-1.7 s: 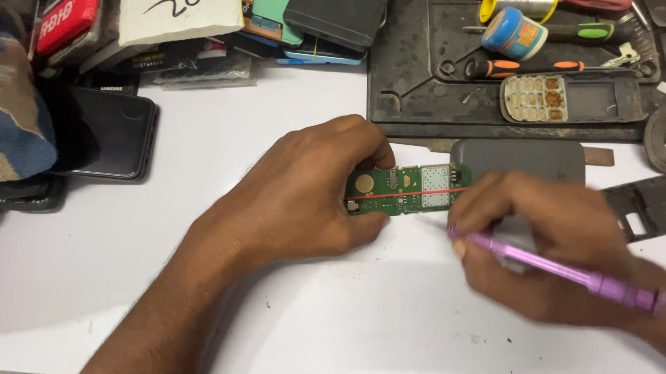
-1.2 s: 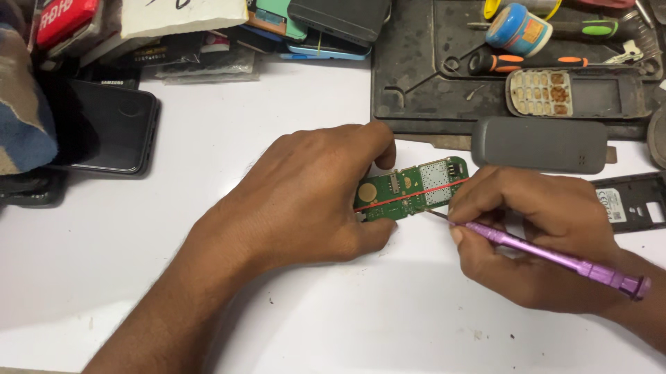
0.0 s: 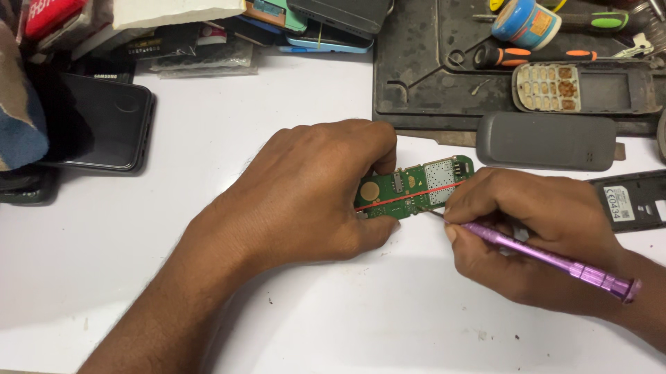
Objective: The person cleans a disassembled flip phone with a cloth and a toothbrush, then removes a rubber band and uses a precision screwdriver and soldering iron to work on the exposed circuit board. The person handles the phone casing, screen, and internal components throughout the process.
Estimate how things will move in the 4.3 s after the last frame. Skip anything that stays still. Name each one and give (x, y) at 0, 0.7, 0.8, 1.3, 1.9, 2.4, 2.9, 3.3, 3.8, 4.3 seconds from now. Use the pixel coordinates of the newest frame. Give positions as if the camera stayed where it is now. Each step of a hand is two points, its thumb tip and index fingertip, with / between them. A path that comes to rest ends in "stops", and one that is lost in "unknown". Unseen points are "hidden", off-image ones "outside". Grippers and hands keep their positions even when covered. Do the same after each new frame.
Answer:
green circuit board: (411, 190) (411, 191) (412, 190) (411, 190) (393, 200) (386, 200) (386, 201) (387, 201) (390, 201) (395, 202)
purple precision screwdriver: (541, 257) (547, 249) (548, 248) (562, 238) (570, 207) (569, 218) (562, 222) (561, 222) (560, 217) (559, 204)
left hand: (376, 222)/(371, 187) (376, 223)/(372, 187) (376, 222)/(369, 189) (376, 219)/(369, 187) (397, 234)/(401, 170) (389, 224)/(397, 188) (388, 227)/(396, 190) (392, 228)/(399, 191) (394, 224)/(405, 192) (379, 228)/(413, 186)
right hand: (450, 234)/(456, 220) (462, 225)/(477, 212) (462, 224)/(475, 213) (477, 218)/(485, 209) (493, 205)/(495, 202) (479, 220)/(485, 214) (472, 226)/(480, 220) (473, 223)/(480, 217) (484, 217)/(488, 213) (482, 182)/(466, 171)

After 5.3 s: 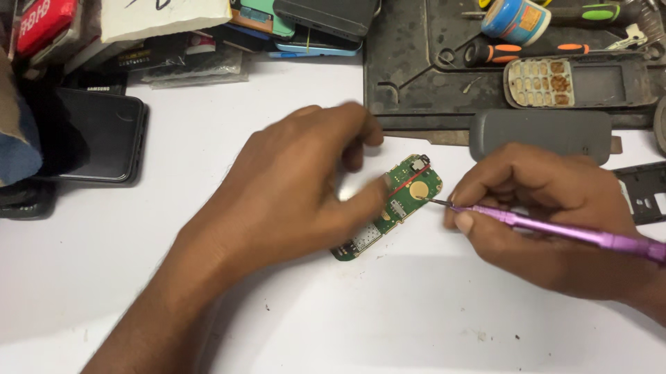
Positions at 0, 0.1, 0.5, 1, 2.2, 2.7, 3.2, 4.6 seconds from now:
green circuit board: (390, 208) (388, 201) (386, 199) (388, 196) (386, 195) (379, 194) (395, 202) (397, 200)
purple precision screwdriver: (552, 229) (543, 215) (546, 213) (547, 221) (543, 217) (481, 193) (433, 107) (437, 104)
left hand: (378, 186)/(366, 151) (387, 223)/(367, 163) (372, 227)/(372, 178) (378, 224)/(378, 176) (375, 224)/(376, 179) (359, 219)/(372, 171) (374, 222)/(388, 180) (388, 222)/(391, 174)
right hand: (463, 227)/(459, 206) (459, 217)/(458, 198) (476, 214)/(469, 201) (469, 219)/(475, 210) (467, 213)/(471, 203) (478, 181)/(467, 147) (453, 118)/(454, 94) outside

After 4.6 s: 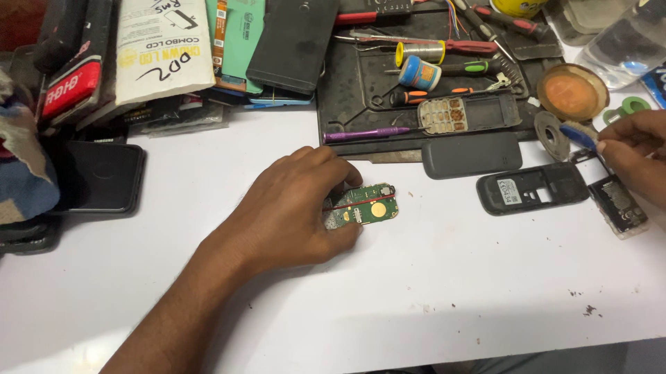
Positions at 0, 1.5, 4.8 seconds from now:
green circuit board: (354, 209) (353, 210) (327, 221)
blue toothbrush: (609, 145) (472, 196) (466, 171)
left hand: (348, 227)/(347, 189) (353, 232)/(347, 205) (329, 235)/(329, 188)
right hand: (606, 153)/(607, 146) (429, 214)/(412, 198) unknown

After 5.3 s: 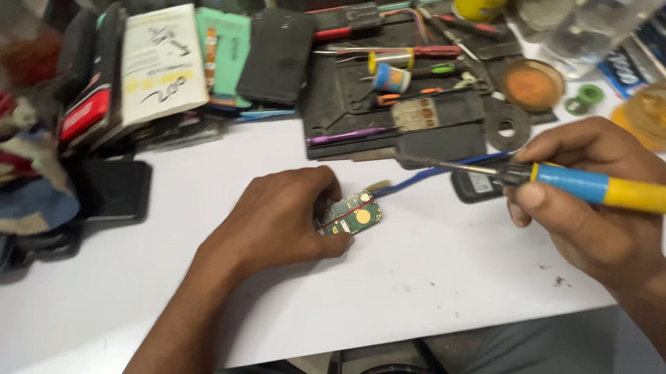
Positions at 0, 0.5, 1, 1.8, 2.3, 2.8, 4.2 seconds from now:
green circuit board: (344, 217) (311, 229) (323, 228) (324, 230) stops
blue and yellow soldering iron: (557, 179) (432, 201) (467, 211) (486, 267) (484, 258) (486, 262) (475, 253)
left hand: (336, 243)/(324, 206) (311, 252)/(295, 208) (310, 214)/(315, 169) (307, 242)/(334, 179) (312, 243)/(336, 182) stops
right hand: (533, 196)/(540, 161) (402, 202)/(393, 165) (422, 215)/(419, 194) (462, 277)/(461, 244) (459, 267)/(458, 236) (463, 272)/(459, 240) (455, 265)/(447, 234)

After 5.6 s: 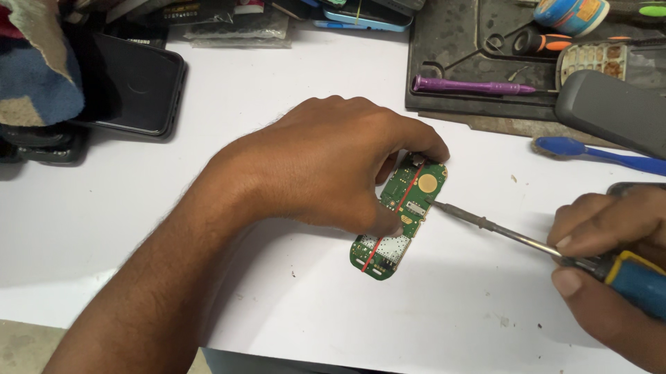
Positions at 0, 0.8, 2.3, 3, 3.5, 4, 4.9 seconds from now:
green circuit board: (400, 216) (400, 216) (400, 215) (400, 215) (400, 215) (399, 215) (406, 193)
blue and yellow soldering iron: (593, 268) (593, 270) (599, 267) (598, 267) (596, 256) (614, 226) (620, 251)
left hand: (378, 231)/(425, 158) (378, 233)/(425, 160) (378, 231)/(425, 159) (378, 233)/(426, 159) (385, 237)/(421, 149) (384, 228)/(408, 139) (397, 223)/(423, 160)
right hand: (556, 268)/(567, 232) (556, 273)/(567, 236) (562, 269)/(575, 233) (560, 269)/(574, 233) (561, 254)/(574, 219) (588, 228)/(601, 201) (583, 251)/(595, 232)

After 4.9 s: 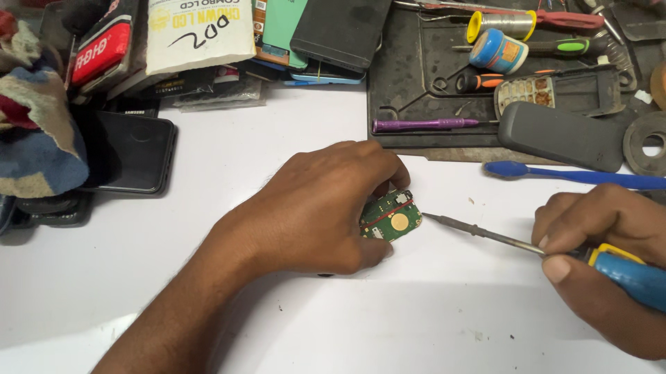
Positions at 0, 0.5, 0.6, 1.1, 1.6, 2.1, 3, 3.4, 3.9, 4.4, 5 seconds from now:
blue and yellow soldering iron: (585, 258) (579, 258) (581, 257) (581, 261) (585, 261) (580, 260) (589, 254) (582, 273) (559, 282) (551, 281) (558, 283)
left hand: (375, 251)/(393, 191) (378, 253)/(394, 195) (378, 254)/(393, 195) (378, 255)/(393, 195) (378, 255)/(393, 195) (379, 255)/(394, 197) (372, 250)/(398, 195) (361, 244)/(396, 189) (378, 242)/(396, 211) stops
right hand: (553, 261)/(560, 242) (549, 260)/(556, 244) (551, 261)/(555, 244) (550, 264)/(555, 244) (547, 262)/(558, 244) (549, 263)/(557, 241) (556, 258)/(567, 246) (554, 278)/(555, 257) (527, 287)/(526, 272) (523, 287)/(521, 275) (529, 285)/(527, 278)

